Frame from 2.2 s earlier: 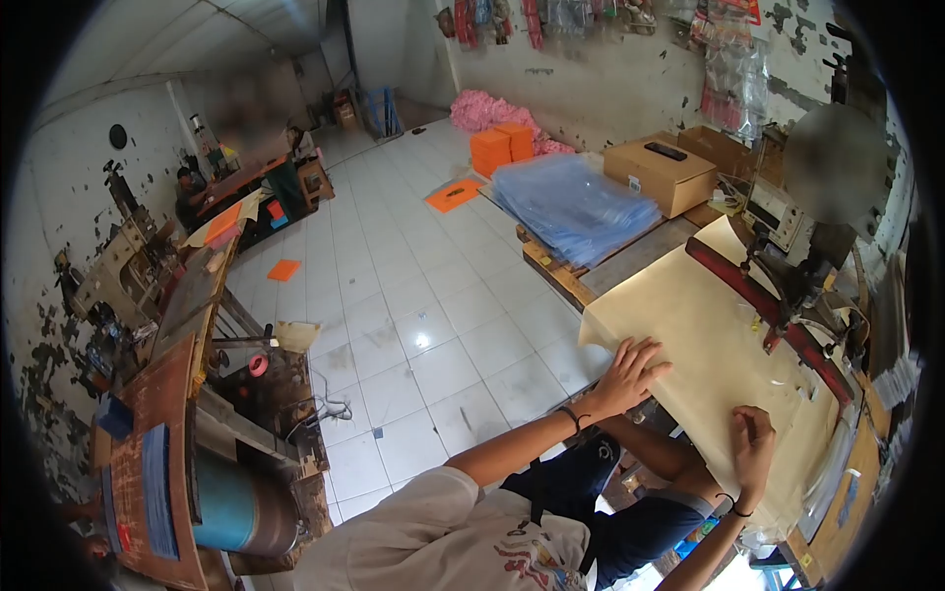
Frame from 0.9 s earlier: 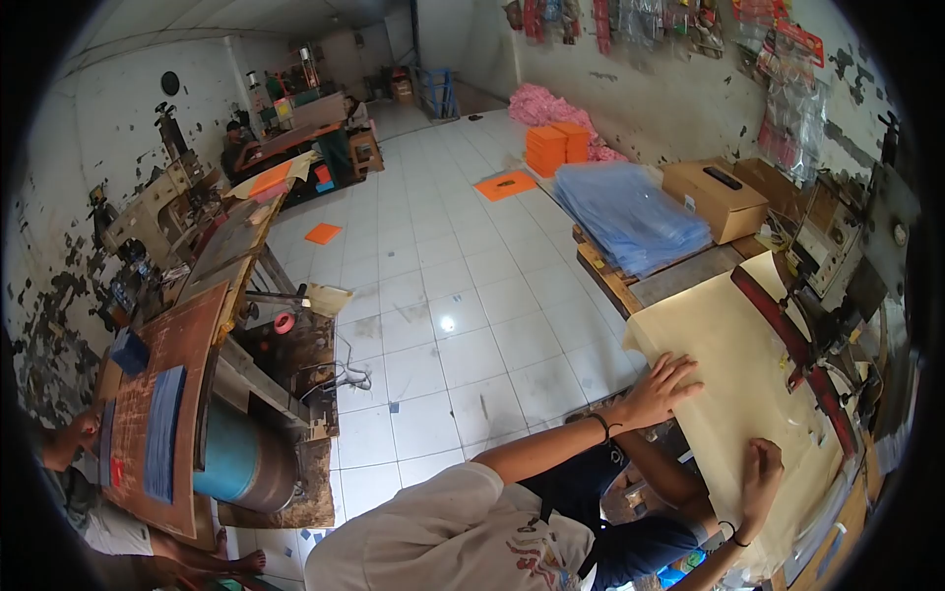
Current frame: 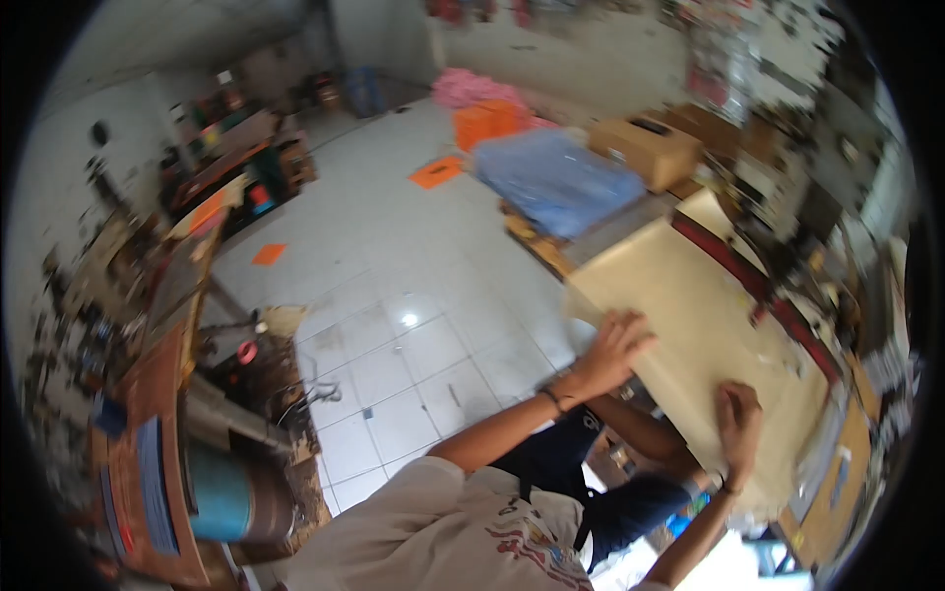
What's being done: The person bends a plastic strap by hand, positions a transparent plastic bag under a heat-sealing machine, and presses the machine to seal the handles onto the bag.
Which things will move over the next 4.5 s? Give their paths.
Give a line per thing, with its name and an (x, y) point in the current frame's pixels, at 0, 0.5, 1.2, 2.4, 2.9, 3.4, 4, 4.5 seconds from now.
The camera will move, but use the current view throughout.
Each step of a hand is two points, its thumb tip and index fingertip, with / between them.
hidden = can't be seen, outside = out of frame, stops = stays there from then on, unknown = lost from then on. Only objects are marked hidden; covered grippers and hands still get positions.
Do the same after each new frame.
left hand: (633, 364)/(653, 337) (702, 327)/(713, 303) (726, 317)/(741, 292) (729, 315)/(744, 297) (731, 317)/(741, 299) (728, 314)/(737, 290) stops
right hand: (725, 397)/(726, 391) (766, 378)/(783, 356) (766, 357)/(786, 336) (768, 360)/(781, 345) (769, 367)/(784, 349) (771, 370)/(788, 355) (787, 374)/(792, 360) (789, 368)/(795, 356)

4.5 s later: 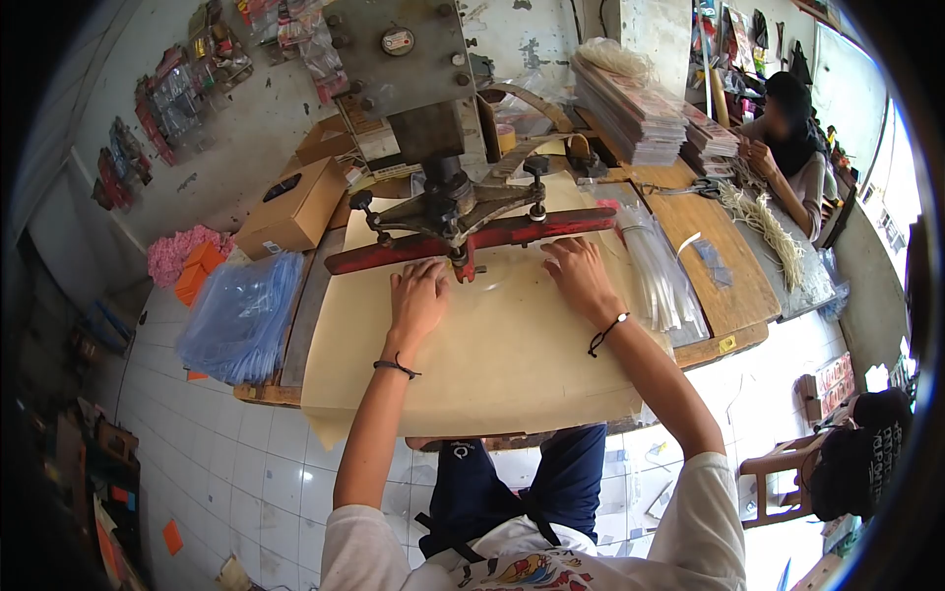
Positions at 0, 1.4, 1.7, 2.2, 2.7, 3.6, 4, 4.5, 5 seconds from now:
clear plastic bag with strap handles: (478, 248) (479, 246) (478, 245) (471, 249) (458, 244) (429, 244) (412, 266) (398, 276) (383, 321)
left hand: (443, 281)/(440, 264) (437, 276)/(431, 264) (439, 284)/(429, 263) (432, 278)/(420, 263) (436, 276)/(409, 255) (415, 299)/(380, 277) (394, 296)/(362, 274) (379, 331)/(350, 306) (400, 407)/(364, 377)
right hand: (550, 264)/(545, 248) (545, 258)/(544, 250) (536, 264)/(540, 252) (526, 259)/(531, 261) (506, 290)/(513, 249) (475, 291)/(487, 248) (473, 295)/(473, 261) (477, 295)/(481, 258) (488, 303)/(485, 270)

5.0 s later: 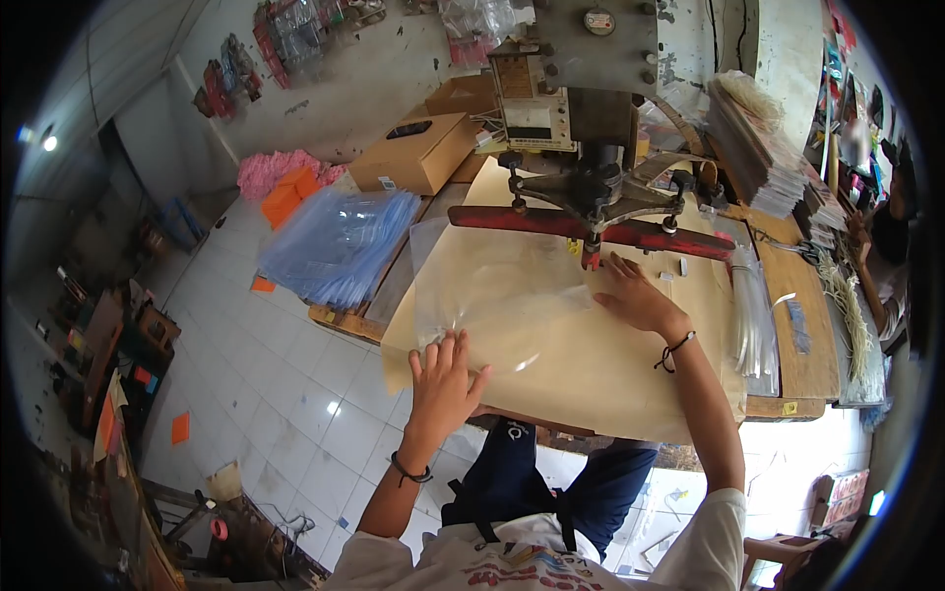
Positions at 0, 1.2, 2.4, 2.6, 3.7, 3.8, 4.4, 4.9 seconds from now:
clear plastic bag with strap handles: (502, 284) (479, 321) (486, 318) (483, 315) (478, 326) (478, 324) (484, 344) (487, 350)
left hand: (488, 372)/(461, 333) (463, 415)/(432, 366) (487, 399)/(490, 391) (487, 401)/(490, 393) (504, 406)/(510, 399) (509, 406)/(512, 397) (532, 431)/(540, 428) (545, 436)/(549, 428)
right hand: (600, 297)/(604, 264) (575, 314)/(574, 300) (574, 310)/(572, 280) (569, 309)/(571, 277) (577, 334)/(571, 285) (577, 328)/(574, 283) (584, 310)/(583, 314) (582, 304)/(580, 302)

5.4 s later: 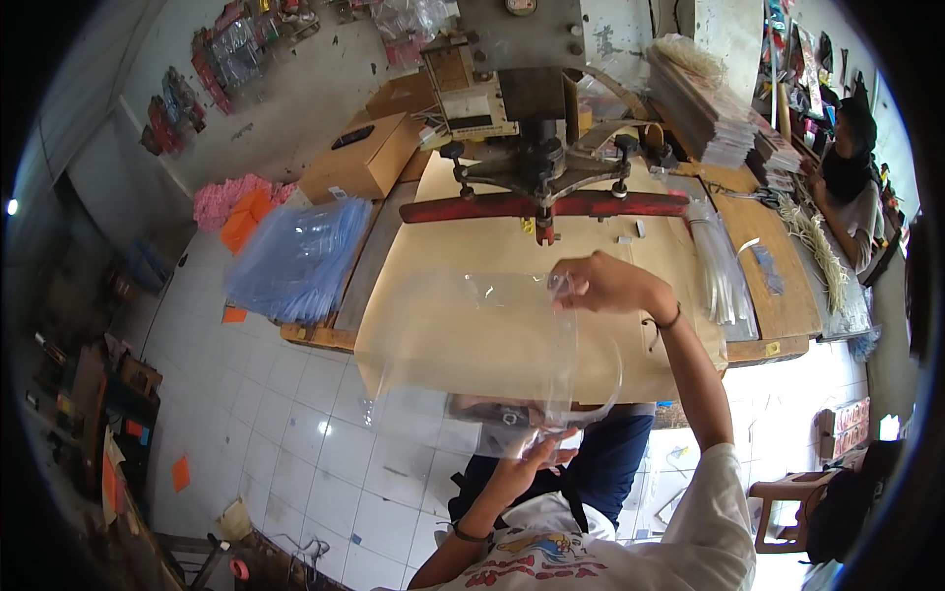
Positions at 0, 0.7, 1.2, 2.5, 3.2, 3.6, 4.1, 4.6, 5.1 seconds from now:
clear plastic bag with strap handles: (475, 359) (813, 442) hidden hidden hidden hidden hidden hidden hidden
clear plastic bag without handles: hidden hidden hidden (304, 248) (295, 253) (293, 252) (285, 252) (309, 280) (436, 306)
left hand: (549, 442)/(559, 428) (548, 443)/(561, 438) (492, 409)/(501, 401) (322, 272)/(298, 262) (314, 276)/(310, 272) (302, 269)/(298, 269) (283, 268)/(282, 255) (325, 341)/(323, 324) (413, 379)/(417, 368)
right hand: (558, 304)/(551, 281) (763, 493)/(775, 488) (700, 488)/(698, 487) (777, 365)/(769, 367) (716, 345)/(706, 347) (716, 345)/(708, 349) (717, 348)/(710, 352) (719, 345)/(712, 348) (505, 361)/(491, 329)

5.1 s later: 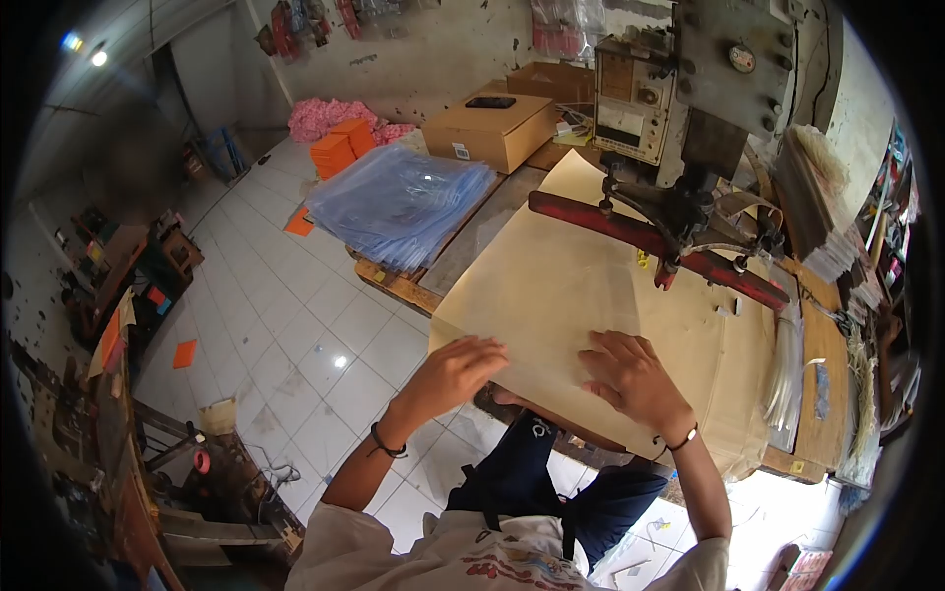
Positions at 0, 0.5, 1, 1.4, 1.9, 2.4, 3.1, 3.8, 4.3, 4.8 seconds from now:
clear plastic bag without handles: (543, 307) (544, 267) (559, 264) (556, 269) (560, 270) (564, 270) (568, 280) (572, 276) stops
left hand: (490, 370)/(500, 360) (487, 324)/(490, 319) (489, 319)/(495, 315) (493, 305)/(494, 304) (500, 298)/(498, 304) (502, 300)/(497, 300) (561, 324)/(560, 321) (567, 319)/(544, 316) (573, 280)/(552, 274) (510, 307)/(511, 304)
right hand: (588, 386)/(587, 350) (604, 347)/(602, 323) (618, 341)/(614, 329) (620, 334)/(621, 335) (624, 324)/(625, 329) (634, 328)/(634, 328) (626, 342)/(625, 333) (637, 319)/(635, 320) (624, 343)/(625, 327) (632, 332)/(623, 315)

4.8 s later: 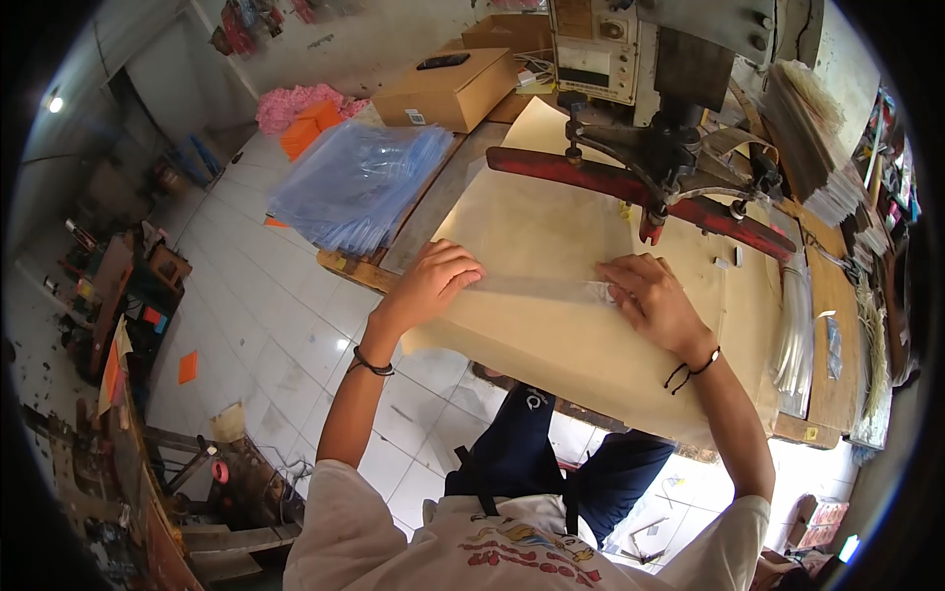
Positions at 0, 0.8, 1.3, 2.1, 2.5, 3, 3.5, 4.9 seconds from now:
left hand: (476, 282)/(478, 277) (460, 316)/(462, 296) (449, 287)/(451, 286) (451, 292)/(437, 282) (466, 289)/(458, 277) (468, 265)/(463, 256) (460, 269)/(463, 261) (469, 301)/(465, 272)
right hand: (618, 297)/(605, 278) (614, 327)/(612, 304) (621, 308)/(620, 308) (629, 280)/(626, 280) (626, 278)/(627, 273) (626, 281)/(622, 273) (496, 297)/(480, 278) (492, 300)/(477, 273)

